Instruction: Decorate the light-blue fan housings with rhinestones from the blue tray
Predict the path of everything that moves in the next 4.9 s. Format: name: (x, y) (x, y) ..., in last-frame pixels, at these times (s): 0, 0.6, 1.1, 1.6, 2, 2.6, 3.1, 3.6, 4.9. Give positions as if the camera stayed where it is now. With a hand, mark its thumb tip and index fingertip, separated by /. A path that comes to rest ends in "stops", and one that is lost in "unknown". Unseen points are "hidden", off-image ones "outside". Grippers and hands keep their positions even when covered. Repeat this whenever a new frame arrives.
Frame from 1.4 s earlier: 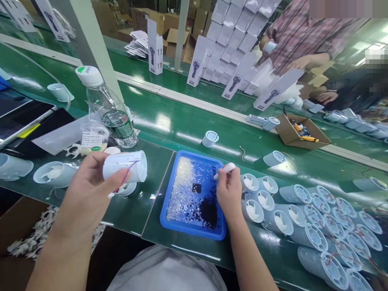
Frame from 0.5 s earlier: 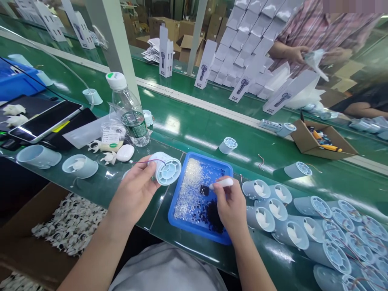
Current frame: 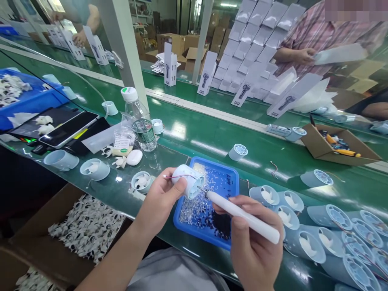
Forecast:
white rhinestone picker pen: (241, 216) (233, 216) (230, 202) (229, 191) (240, 199) (234, 200) (230, 199) (228, 192) hidden
light-blue fan housing: (188, 181) (197, 187) (223, 172) (262, 148) (218, 133) (253, 159) stops
light-blue fan housing: (157, 126) (157, 126) (157, 126) (157, 126) (157, 126) (186, 132) (183, 145) (174, 171) hidden
right hand: (236, 215)/(244, 210) (224, 211)/(229, 208) unknown

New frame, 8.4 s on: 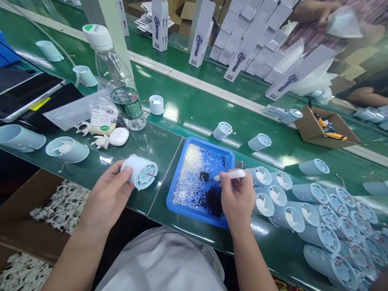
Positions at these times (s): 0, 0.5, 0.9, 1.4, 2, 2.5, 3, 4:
white rhinestone picker pen: (230, 175) (231, 174) (230, 175) (224, 170) (229, 205) (200, 202) (198, 210) (232, 172)
light-blue fan housing: (140, 172) (145, 173) (145, 173) (156, 174) (175, 180) (166, 174) (182, 169) (202, 107)
left hand: (131, 164)/(134, 161) (139, 167)/(141, 163) (140, 166)/(141, 164) (148, 166)/(152, 165) (169, 176)/(170, 178) (168, 166)/(164, 174) (175, 163)/(169, 161) (202, 114)/(201, 110)
right hand: (222, 173)/(228, 175) (223, 170)/(227, 172) (223, 172)/(227, 173) (218, 170)/(221, 170) (225, 204)/(233, 198) (196, 204)/(197, 204) (192, 212)/(175, 206) (232, 169)/(228, 170)

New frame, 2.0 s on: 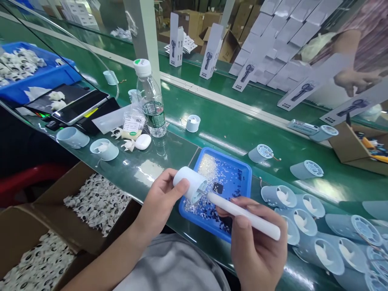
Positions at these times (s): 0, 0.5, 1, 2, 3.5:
white rhinestone picker pen: (244, 216) (214, 210) (212, 215) (249, 186) (234, 199)
light-blue fan housing: (190, 184) (177, 176) (174, 176) (211, 122) (216, 131)
light-blue fan housing: (193, 124) (193, 124) (193, 124) hidden (161, 158)
left hand: (186, 180)/(186, 182) (186, 170)/(182, 177) (195, 167)/(188, 165) (220, 125)/(218, 122) (154, 147)/(153, 147)
right hand: (239, 214)/(248, 210) (210, 211)/(210, 211) (206, 215)/(190, 209) (248, 182)/(244, 183) (229, 197)/(228, 198)

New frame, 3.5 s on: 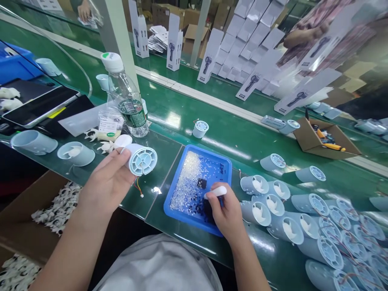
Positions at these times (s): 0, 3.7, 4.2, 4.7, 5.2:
white rhinestone picker pen: (216, 192) hidden (240, 181) (231, 184) (223, 187)
light-blue fan housing: (141, 159) (222, 126) stops
light-blue fan housing: hidden hidden hidden (153, 131) (137, 153)
right hand: (211, 192)/(211, 193) outside (271, 188)/(264, 180) (230, 183)/(228, 182) (222, 184)/(219, 184)

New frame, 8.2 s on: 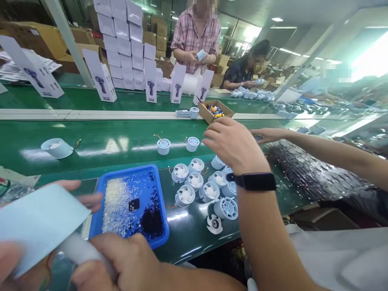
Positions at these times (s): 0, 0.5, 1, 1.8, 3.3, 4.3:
white rhinestone picker pen: (82, 252) (135, 222) (142, 222) (149, 193) (136, 216) (136, 196)
light-blue fan housing: hidden (117, 143) (125, 155) stops
light-blue fan housing: (58, 148) (58, 148) (76, 143) outside outside outside
right hand: (198, 131)/(201, 152) (138, 228)/(130, 246) (141, 229)/(135, 211) (143, 193)/(145, 192) (129, 223)/(131, 220) (131, 203)/(133, 203)

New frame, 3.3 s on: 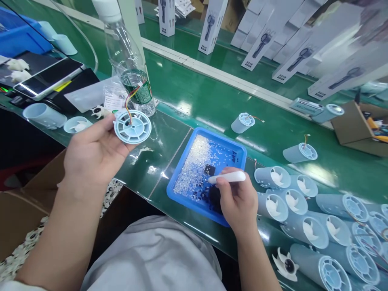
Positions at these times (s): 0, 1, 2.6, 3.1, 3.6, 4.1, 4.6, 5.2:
white rhinestone picker pen: (227, 178) (233, 160) hidden hidden hidden (242, 185) (232, 183) (230, 184)
light-blue fan housing: (132, 127) (148, 132) hidden hidden (236, 114) stops
light-blue fan housing: hidden hidden hidden hidden hidden (193, 73) (116, 141) (129, 155)
left hand: (116, 116)/(121, 110) (131, 121)/(136, 115) unknown
right hand: (218, 178)/(219, 177) (225, 161)/(225, 163) outside outside unknown

